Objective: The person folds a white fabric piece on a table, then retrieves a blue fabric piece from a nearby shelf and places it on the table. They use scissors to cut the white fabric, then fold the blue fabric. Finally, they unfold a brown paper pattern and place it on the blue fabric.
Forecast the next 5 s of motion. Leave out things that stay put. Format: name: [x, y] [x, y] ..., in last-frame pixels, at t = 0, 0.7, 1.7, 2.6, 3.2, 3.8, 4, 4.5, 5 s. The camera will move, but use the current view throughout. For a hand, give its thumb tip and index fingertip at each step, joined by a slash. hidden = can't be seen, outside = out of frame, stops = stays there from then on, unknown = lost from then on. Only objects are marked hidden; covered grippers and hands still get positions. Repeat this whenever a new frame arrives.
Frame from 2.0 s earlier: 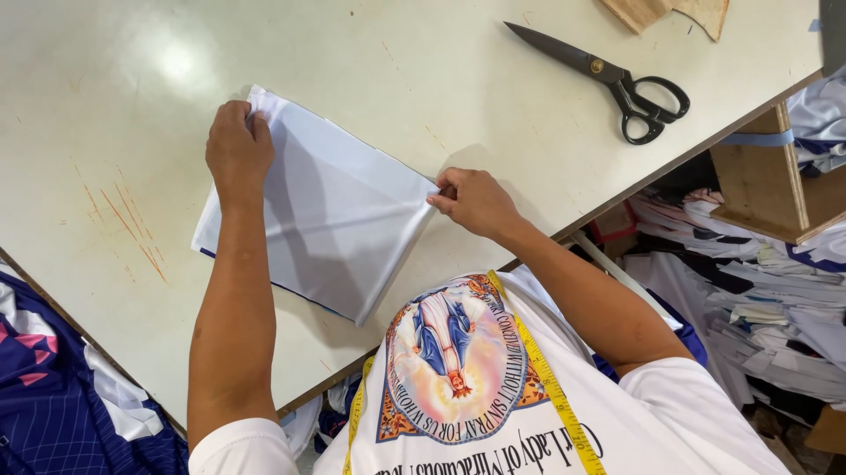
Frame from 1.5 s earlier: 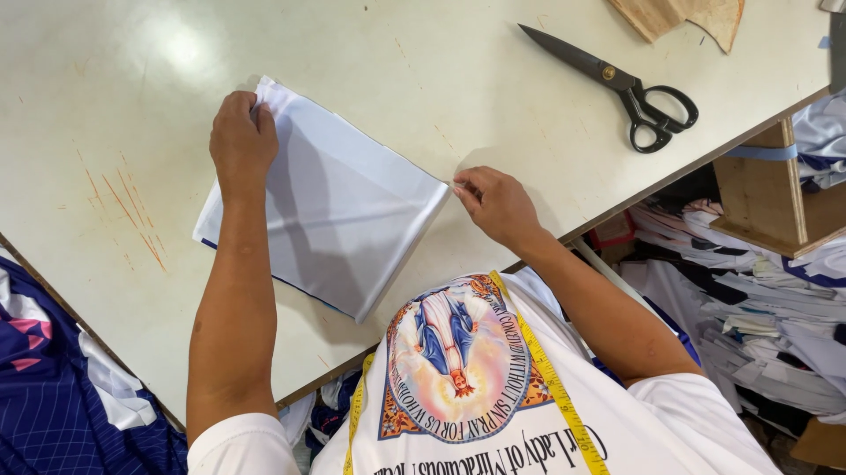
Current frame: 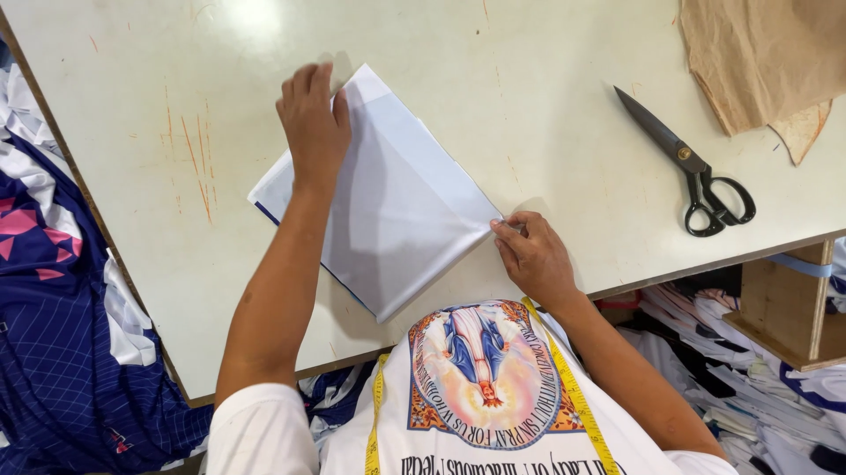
left hand: [336, 94]/[331, 66] [380, 166]/[381, 136] [395, 157]/[400, 134] [435, 164]/[424, 125] [435, 169]/[421, 127] [434, 169]/[412, 126] [433, 169]/[410, 126] [428, 174]/[409, 128] [362, 218]/[349, 178]
right hand: [500, 240]/[495, 223] [465, 217]/[461, 201] [445, 112]/[428, 90] [420, 98]/[414, 91] [442, 83]/[429, 54] [445, 61]/[440, 35] [427, 132]/[409, 121] [417, 163]/[414, 110] [416, 172]/[413, 121]

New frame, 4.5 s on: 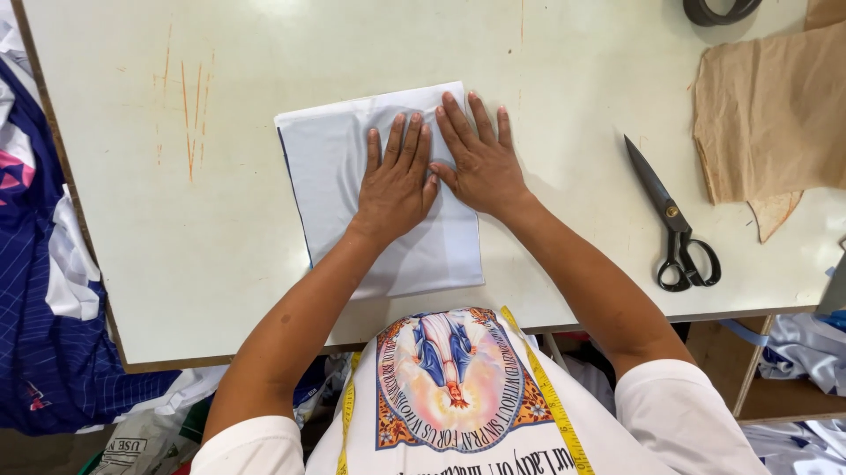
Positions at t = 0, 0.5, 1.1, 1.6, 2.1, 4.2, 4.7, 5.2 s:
folded white fabric piece: [383, 191] [378, 204] [378, 171] [386, 173] [257, 225] [535, 126] stops
left hand: [437, 177]/[427, 128] [362, 208]/[356, 165] [428, 177]/[431, 133] [430, 185]/[434, 139] [352, 235]/[320, 192] [545, 192]/[552, 163] [600, 207]/[603, 183] [681, 232]/[684, 208]
right hand: [429, 165]/[437, 111] [428, 174]/[435, 122] [410, 266]/[420, 209] [457, 310]/[454, 262] [422, 280]/[395, 244] unknown

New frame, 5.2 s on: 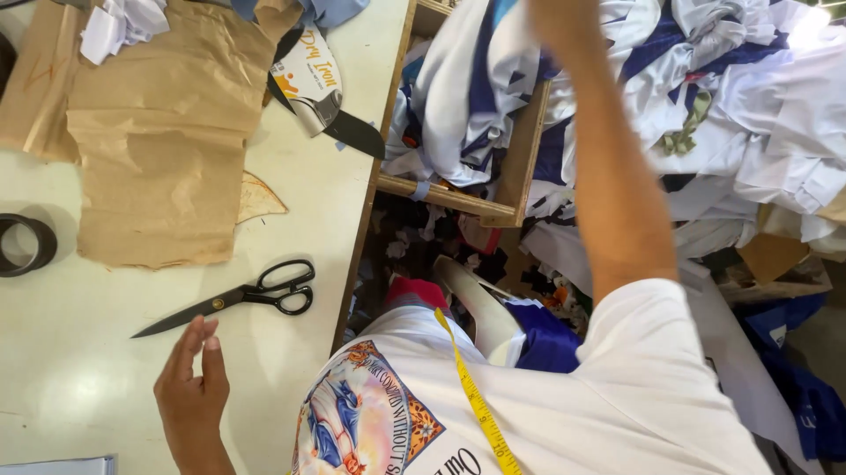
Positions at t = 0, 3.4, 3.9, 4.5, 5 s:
navy fabric piece with light blue stripe: [476, 79] outside outside outside outside
left hand: [208, 342]/[200, 320] outside unknown
right hand: outside/[508, 11] outside unknown

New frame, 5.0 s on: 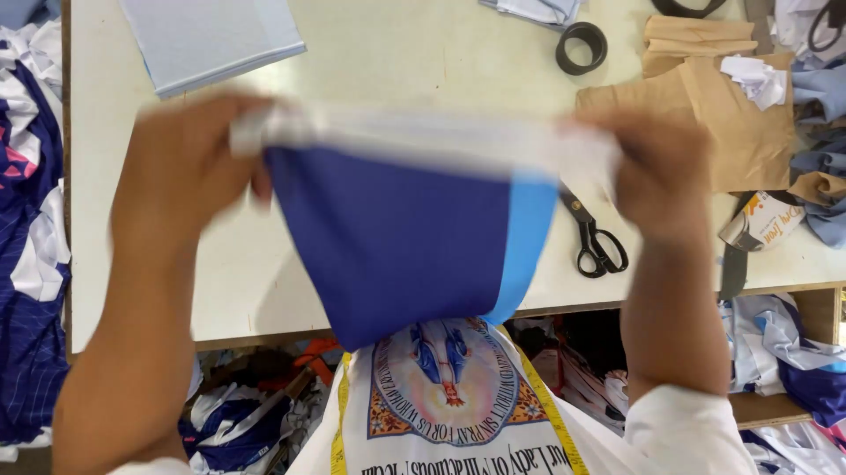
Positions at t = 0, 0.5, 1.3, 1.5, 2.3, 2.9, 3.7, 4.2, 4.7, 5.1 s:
navy fabric piece with light blue stripe: [412, 237] [404, 161] [404, 166] [398, 171] [294, 201] [314, 200] [358, 161] [344, 167] [323, 170] [324, 171]
left hand: [255, 162]/[285, 119] [361, 85]/[337, 45] [347, 292]/[346, 290] [335, 294]/[338, 284] [271, 305]/[246, 284] [203, 254]/[185, 235] [204, 230]/[195, 233] [165, 241]/[135, 216] [162, 229]/[125, 214] [156, 240]/[129, 236]
right hand: [586, 149]/[570, 128] [477, 98]/[483, 64] [486, 309]/[486, 298] [484, 296]/[480, 279] [411, 173]/[420, 160] [415, 135]/[418, 106] [486, 64]/[496, 54] [469, 47]/[474, 48] [442, 57]/[447, 49] [419, 92]/[420, 70]

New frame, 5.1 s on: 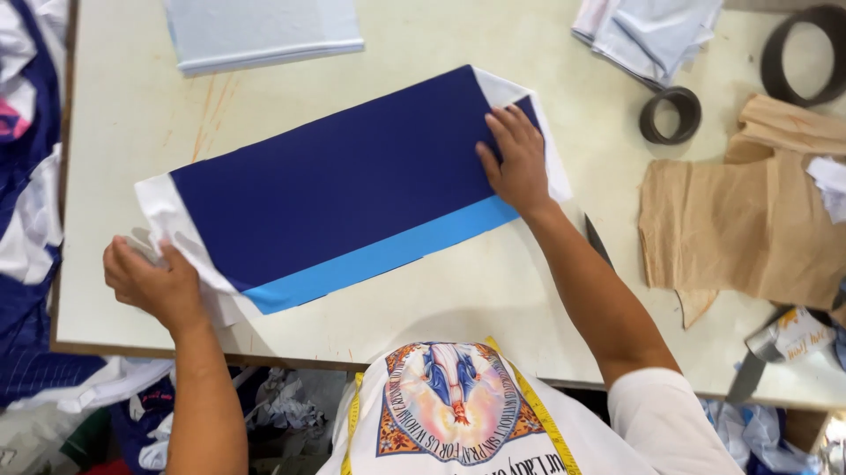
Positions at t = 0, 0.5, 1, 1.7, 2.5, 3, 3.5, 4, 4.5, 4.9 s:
navy fabric piece with light blue stripe: [360, 191] [432, 167] [430, 167] [436, 173] [426, 171] stops
black tailor's scissors: [598, 243] [598, 243] [598, 243] [598, 243] [598, 243] [598, 243] [598, 243] [614, 292] [563, 350] [447, 341]
left hand: [166, 246]/[136, 238] [215, 247]/[195, 241] [201, 249]/[190, 239] [244, 195]/[227, 187] [247, 314]/[232, 282] [234, 307]/[201, 288] [231, 308]/[200, 289] [215, 305]/[194, 285] [156, 282]/[144, 261] [259, 292]/[253, 264]
right hand: [487, 139]/[494, 114] [499, 172]/[515, 135] [442, 229]/[454, 188] [341, 293]/[324, 261] [328, 299]/[315, 261] [571, 288]/[602, 271] [616, 346]/[636, 317] [588, 355]/[625, 330] [505, 400]/[534, 385] [411, 407]/[423, 365]

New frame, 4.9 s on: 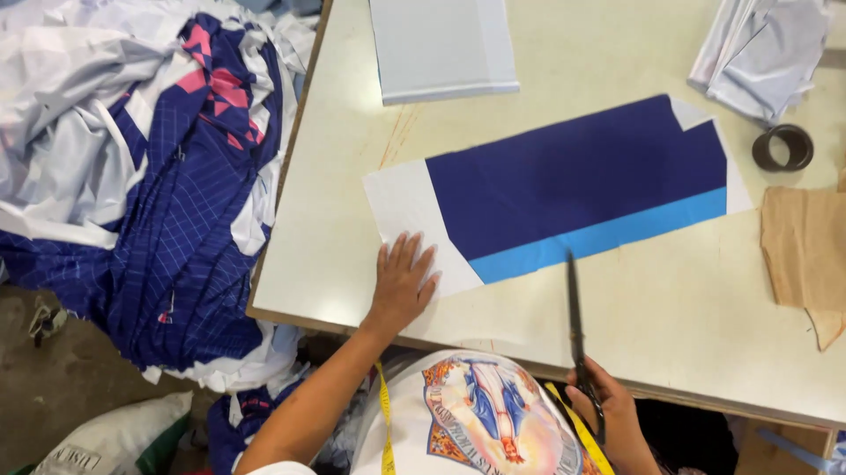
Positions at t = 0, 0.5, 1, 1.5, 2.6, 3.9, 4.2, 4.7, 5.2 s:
navy fabric piece with light blue stripe: [566, 191] [558, 191] [560, 196] [562, 197] [549, 193] [545, 191] [551, 184] [565, 192] [580, 198]
black tailor's scissors: [578, 346] [572, 365] [541, 358] [504, 347] [450, 304] [424, 241] [424, 231] [599, 294] [745, 294]
white fabric offcut strip: hidden hidden hidden hidden [386, 223] [379, 226] [384, 226] [305, 217] [348, 212]
left hand: [435, 275]/[433, 250] [443, 285]/[446, 270] [448, 296]/[449, 289] [420, 291]/[420, 285] [412, 293]/[414, 284] [410, 291]/[414, 287] [411, 292]/[416, 284] [293, 251]/[286, 227] [448, 251]/[443, 225]
right hand: [568, 392]/[573, 356] [588, 410]/[571, 376] [562, 401]/[547, 376] [514, 388]/[506, 374] [443, 343]/[447, 347] [415, 258]/[429, 277] [412, 251]/[426, 266] [581, 332]/[606, 317] [715, 318]/[744, 303]

